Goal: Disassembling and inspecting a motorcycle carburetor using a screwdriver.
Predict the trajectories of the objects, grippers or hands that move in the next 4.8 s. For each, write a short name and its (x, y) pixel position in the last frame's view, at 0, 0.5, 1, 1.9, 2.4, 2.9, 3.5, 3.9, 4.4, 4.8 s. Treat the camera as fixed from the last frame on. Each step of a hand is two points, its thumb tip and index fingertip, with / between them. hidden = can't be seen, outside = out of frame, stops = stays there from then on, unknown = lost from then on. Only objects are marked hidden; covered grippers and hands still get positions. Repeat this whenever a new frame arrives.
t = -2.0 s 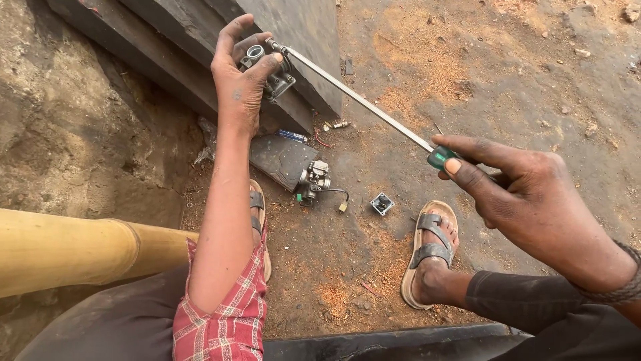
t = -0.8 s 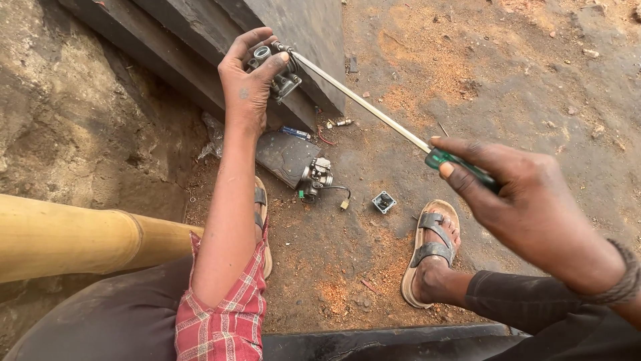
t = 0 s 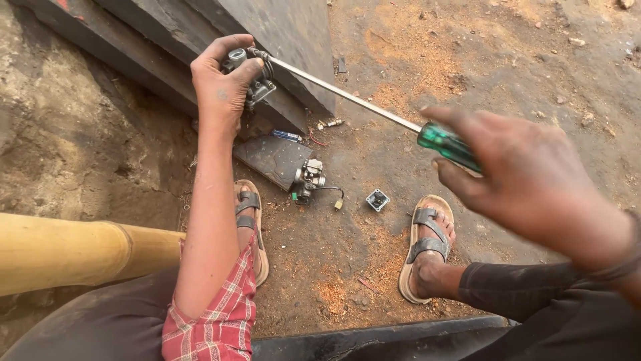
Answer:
grey metal carburetor body: (248, 76) (244, 75) (241, 83) (246, 87) (251, 89) (257, 86) (274, 84) (277, 83) stops
long screwdriver with green handle: (385, 114) (377, 112) (358, 126) (364, 121) (376, 126) (374, 136) (384, 159) (379, 166) (383, 168) (396, 162)
small metal adjusting screw: (260, 54) (255, 52) (254, 62) (256, 67) (263, 69) (270, 66) (291, 69) (296, 68) (301, 65) (303, 64)
left hand: (260, 63)/(252, 39) (254, 64)/(241, 33) (249, 71)/(234, 40) (255, 75)/(239, 49) (260, 78)/(245, 48) (265, 74)/(253, 46) (284, 72)/(276, 50) (288, 71)/(277, 48) (293, 66)/(281, 44) (295, 65)/(283, 42)
right hand: (445, 163)/(436, 117) (440, 167)/(416, 130) (425, 176)/(404, 133) (426, 162)/(424, 130) (419, 167)/(430, 131) (398, 177)/(419, 146) (390, 178)/(402, 180) (384, 172)/(377, 185) (388, 173)/(381, 177) (386, 173)/(399, 177)

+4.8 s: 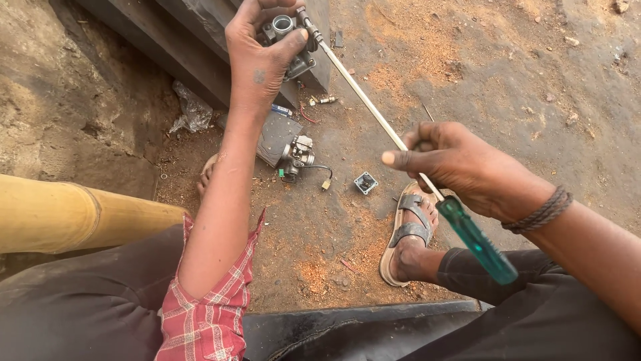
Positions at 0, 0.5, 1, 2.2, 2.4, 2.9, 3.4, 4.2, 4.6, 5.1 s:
grey metal carburetor body: (288, 47) (298, 54) (305, 54) (335, 144) (391, 187) (400, 213) (383, 215) (384, 214) (379, 212) (379, 203)
long screwdriver with green handle: (404, 148) (390, 158) (394, 161) (399, 231) (383, 264) (379, 269) (375, 274) (370, 273) (373, 265) (369, 262)
small metal adjusting screw: (316, 33) (324, 40) (333, 42) hidden hidden hidden hidden hidden hidden (395, 193)
left hand: (306, 33)/(295, 5) (314, 38)/(307, 14) (322, 39)/(315, 14) (341, 137)/(327, 113) (398, 188)/(393, 166) (409, 210)/(404, 198) (391, 213)/(384, 196) (392, 209)/(387, 193) (387, 207)/(380, 191) (387, 198)/(379, 184)
right hand: (393, 159)/(404, 164) (387, 166)/(395, 171) (394, 165)/(394, 168) (392, 224)/(394, 232) (380, 245)/(379, 253) (373, 256)/(374, 259) (364, 247)/(365, 248) (363, 245)/(365, 249) (365, 243)/(368, 246) (396, 199)/(397, 198)

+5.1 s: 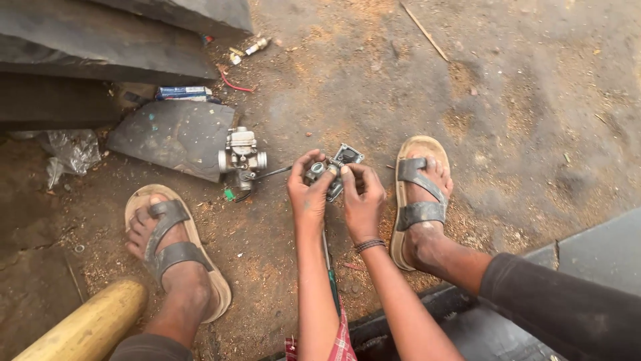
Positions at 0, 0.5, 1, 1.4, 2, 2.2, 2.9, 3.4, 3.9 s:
grey metal carburetor body: (322, 178) (319, 177) (314, 180) (307, 180) (323, 181) (324, 183) (298, 181) (307, 189) (308, 188)
small metal adjusting screw: (339, 166) (331, 159) (328, 163) (361, 172) (353, 165) (350, 162) (338, 151) stops
left hand: (331, 170)/(318, 151) (326, 171)/(308, 152) (322, 172)/(309, 155) (315, 173)/(303, 155) (334, 176)/(314, 155) (336, 178)/(325, 166) (292, 169)/(296, 172) (305, 168)/(310, 177) (294, 167)/(306, 179)
right hand: (343, 171)/(344, 168) (342, 168)/(342, 166) (337, 175)/(339, 169) (374, 178)/(375, 174) (359, 163)/(356, 161) (350, 164)/(335, 169) (313, 171)/(314, 160) (316, 172)/(318, 171) (316, 196)/(310, 167)

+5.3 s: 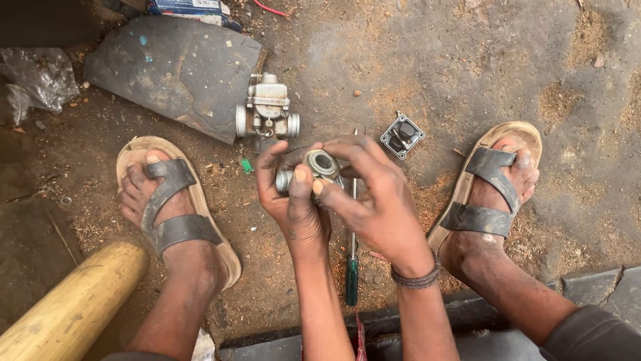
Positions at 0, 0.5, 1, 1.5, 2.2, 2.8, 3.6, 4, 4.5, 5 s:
grey metal carburetor body: (312, 174) (306, 188) (299, 181) (271, 197) (235, 200) (160, 360) hidden hidden hidden hidden
long screwdriver with green handle: (354, 223) (354, 223) (354, 223) (354, 223) (379, 205) hidden hidden hidden hidden hidden
left hand: (299, 171)/(281, 146) (253, 156)/(284, 147) (252, 163)/(286, 166) (223, 186)/(246, 183) (187, 198)/(205, 186) outside/(87, 312) unknown
right hand: (319, 191)/(324, 150) (305, 224)/(308, 165) (302, 186)/(305, 148) (326, 170)/(317, 157) (372, 153)/(362, 131) outside unknown

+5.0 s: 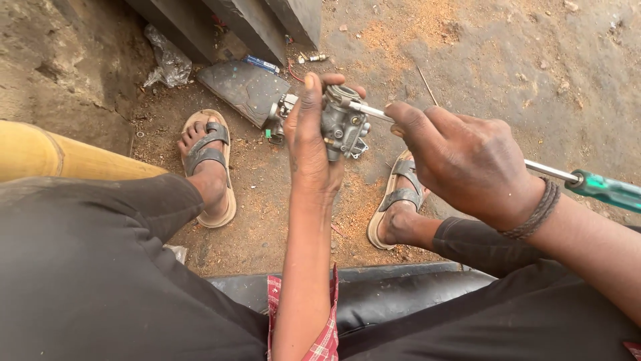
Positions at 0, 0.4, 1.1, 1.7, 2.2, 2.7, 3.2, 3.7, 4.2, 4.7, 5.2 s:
grey metal carburetor body: (340, 122) (344, 115) (336, 117) (354, 117) (369, 120) (388, 119) (392, 126) (389, 117) (409, 115) (396, 113) (385, 119)
long screwdriver with green handle: (506, 158) (514, 161) (476, 202) (542, 186) (568, 194) (559, 218) (563, 241) (547, 223) (544, 237) (511, 234) (502, 235)
left hand: (311, 82)/(340, 81) (331, 77)/(342, 79) (317, 77)/(329, 72) (340, 74)/(362, 73) (369, 80)/(384, 78) (404, 86)/(401, 78) (410, 105)/(411, 98) (407, 84)/(412, 83) (432, 104)/(424, 91) (416, 94)/(410, 81) (400, 88)/(396, 80)
right hand: (419, 140)/(396, 111) (421, 143)/(386, 93) (400, 133)/(379, 95) (442, 154)/(406, 110) (449, 164)/(414, 120) (448, 169)/(441, 142) (444, 168)/(429, 153) (456, 164)/(446, 134) (448, 161)/(443, 144) (431, 145)/(426, 157) (421, 141)/(413, 144)

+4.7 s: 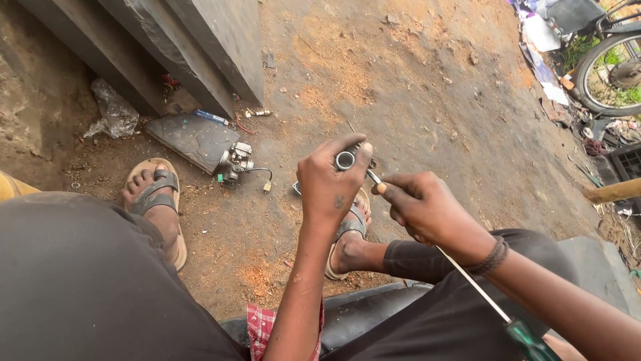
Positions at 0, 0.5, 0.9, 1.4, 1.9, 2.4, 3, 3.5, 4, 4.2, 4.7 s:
grey metal carburetor body: (352, 162) (342, 168) (341, 167) (331, 165) (310, 181) (302, 190) (298, 195) (287, 185) (280, 172) (283, 177) (285, 195)
long screwdriver with green handle: (453, 262) (447, 263) (443, 262) (421, 273) (418, 237) (390, 173) (381, 158) (368, 156) (356, 151) (340, 152) (361, 153)
left hand: (366, 148)/(361, 137) (354, 142)/(350, 136) (354, 143)/(348, 137) (334, 139)/(331, 136) (295, 154)/(309, 152) (281, 173)/(299, 170) (280, 179)/(295, 174) (276, 174)/(288, 169) (253, 166)/(287, 164) (258, 171)/(285, 167) (272, 180)/(286, 178)
right hand: (382, 189)/(379, 199) (374, 186)/(367, 189) (370, 183)/(367, 191) (357, 180)/(351, 185) (354, 196)/(351, 186) (351, 187)/(347, 183) (347, 194)/(340, 187) (349, 196)/(335, 187) (343, 193)/(326, 181) (334, 184)/(313, 172) (346, 189)/(324, 182)

